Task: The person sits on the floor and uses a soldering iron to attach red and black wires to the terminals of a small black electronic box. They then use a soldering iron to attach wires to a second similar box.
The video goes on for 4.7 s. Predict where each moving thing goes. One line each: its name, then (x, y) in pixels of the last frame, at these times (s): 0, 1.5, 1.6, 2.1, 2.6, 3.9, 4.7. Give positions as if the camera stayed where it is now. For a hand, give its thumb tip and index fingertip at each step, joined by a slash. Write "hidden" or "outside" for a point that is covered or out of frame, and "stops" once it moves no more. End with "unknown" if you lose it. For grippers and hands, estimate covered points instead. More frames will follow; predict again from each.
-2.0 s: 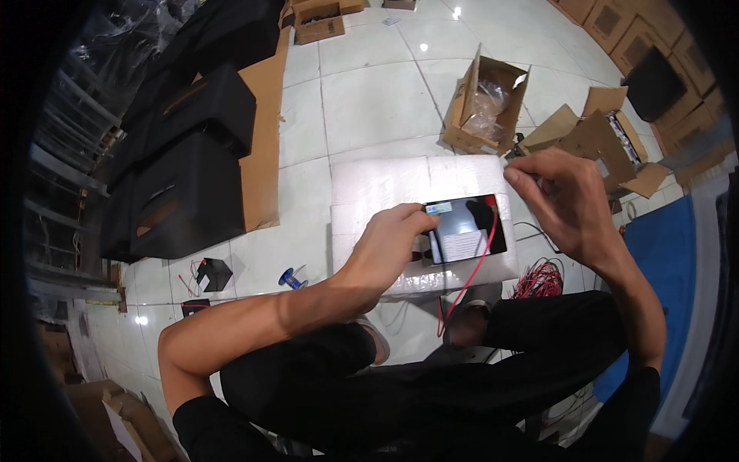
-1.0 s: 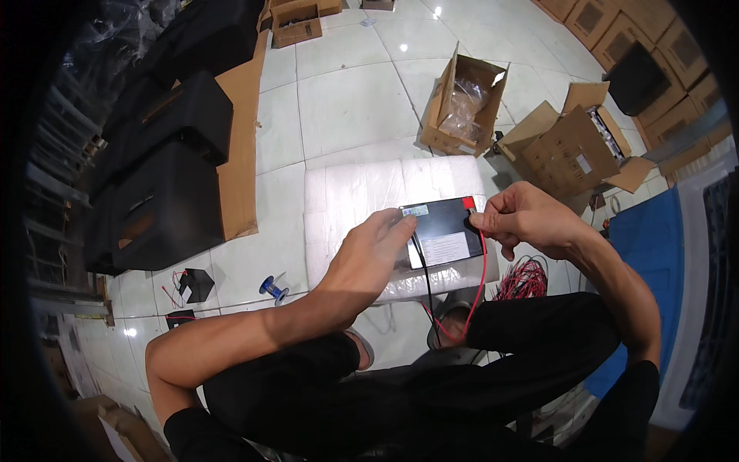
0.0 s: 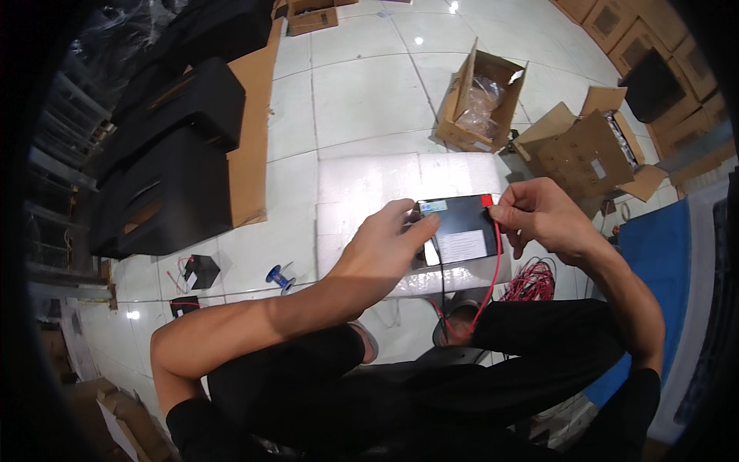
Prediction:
blue solder spool: (279, 278) (231, 279) (218, 275) (176, 198) (357, 151) (432, 164) (433, 171)
teal-handled soldering iron: hidden (570, 246) (570, 246) (553, 253) (620, 279) (567, 215) (563, 216)
left hand: (440, 217)/(418, 215) (227, 271)/(231, 268) (210, 265)/(216, 264) (164, 183)/(176, 179) (389, 131)/(382, 126) (440, 182)/(454, 159) (442, 192)/(455, 167)
right hand: (489, 212)/(502, 227) (596, 248)/(594, 252) (580, 268)/(580, 268) (549, 252)/(548, 252) (615, 271)/(623, 264) (592, 207)/(571, 209) (588, 208)/(569, 211)

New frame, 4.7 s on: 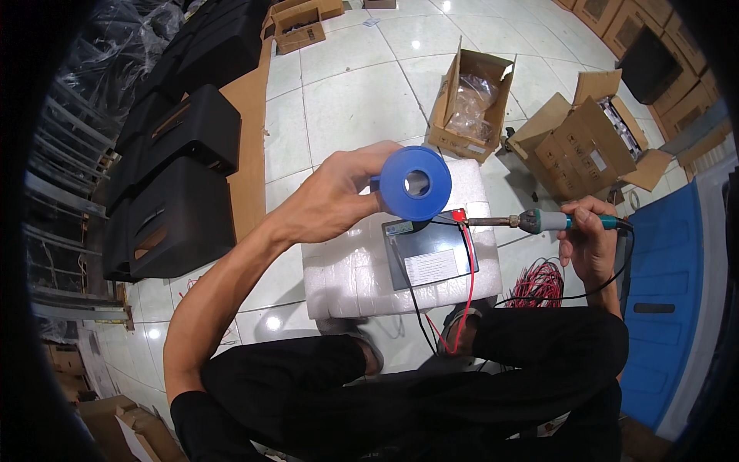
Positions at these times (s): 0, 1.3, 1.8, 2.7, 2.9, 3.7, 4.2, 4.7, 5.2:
blue solder spool: (415, 184) (411, 191) (414, 195) (409, 183) (408, 182) (422, 195) (423, 196) (350, 127) (356, 129)
left hand: (411, 210)/(425, 182) (407, 217)/(421, 191) (408, 218)/(422, 200) (401, 204)/(416, 183) (401, 204)/(416, 183) (412, 211)/(429, 198) (412, 213)/(430, 198) (342, 150)/(356, 127) (344, 151)/(362, 132)
right hand: (580, 209)/(561, 214) (580, 228)/(566, 217) (583, 224)/(568, 214) (586, 220)/(571, 210) (585, 223)/(572, 211) (587, 226)/(575, 213) (587, 231)/(576, 216) stops

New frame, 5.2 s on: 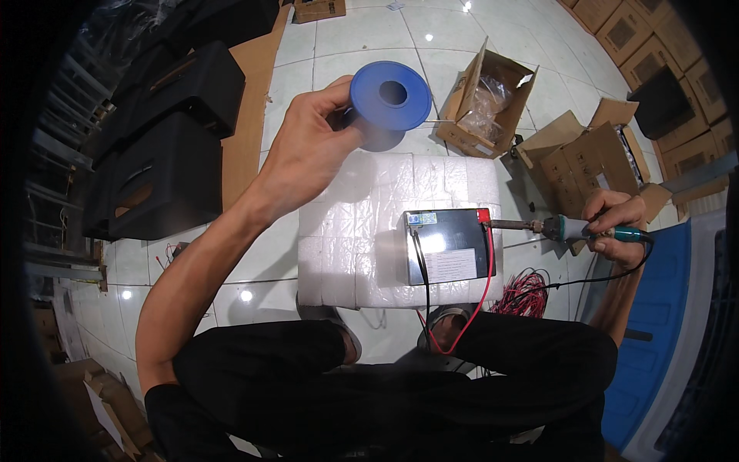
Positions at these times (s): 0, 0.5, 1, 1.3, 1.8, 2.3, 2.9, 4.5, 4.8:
blue solder spool: (388, 104) (393, 108) (394, 108) (391, 106) (390, 107) (391, 109) (391, 108) (396, 118) (394, 111)
teal-handled soldering iron: (573, 229) (573, 226) (572, 224) (587, 202) (575, 220) (570, 226) (571, 234) (571, 243) (570, 237)
left hand: (371, 125)/(393, 108) (378, 129)/(398, 115) (382, 131)/(400, 113) (379, 129)/(396, 113) (378, 129)/(395, 114) (381, 132)/(397, 116) (384, 131)/(397, 117) (382, 141)/(399, 126) (388, 137)/(399, 111)
right hand: (598, 253)/(588, 229) (601, 250)/(590, 224) (600, 249)/(590, 225) (612, 229)/(604, 204) (599, 240)/(591, 219) (596, 248)/(587, 227) (594, 264)/(591, 244) (589, 273)/(590, 255) (588, 268)/(591, 250)

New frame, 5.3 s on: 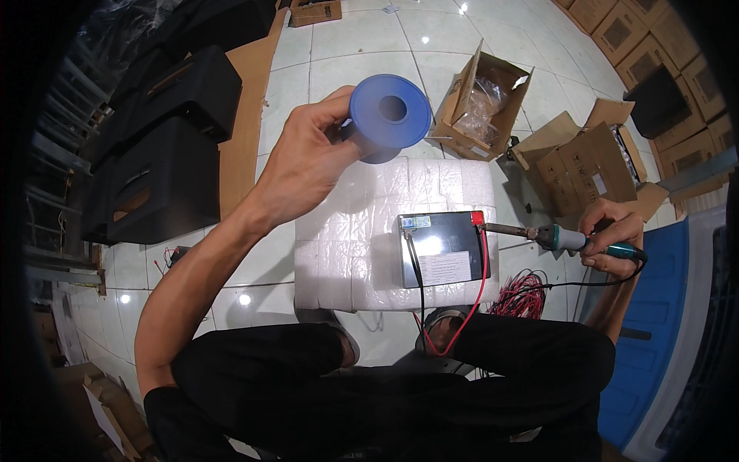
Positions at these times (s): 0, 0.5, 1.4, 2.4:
blue solder spool: (388, 115) (388, 116) (352, 189) (353, 208)
teal-handled soldering iron: (566, 239) (572, 230) (547, 213) (518, 237)
left hand: (375, 139)/(393, 124) (374, 137)/(392, 122) (334, 211)/(356, 180) (344, 238)/(358, 205)
right hand: (585, 268)/(586, 252) (592, 260)/(592, 245) (585, 235)/(568, 215) (554, 256)/(540, 241)

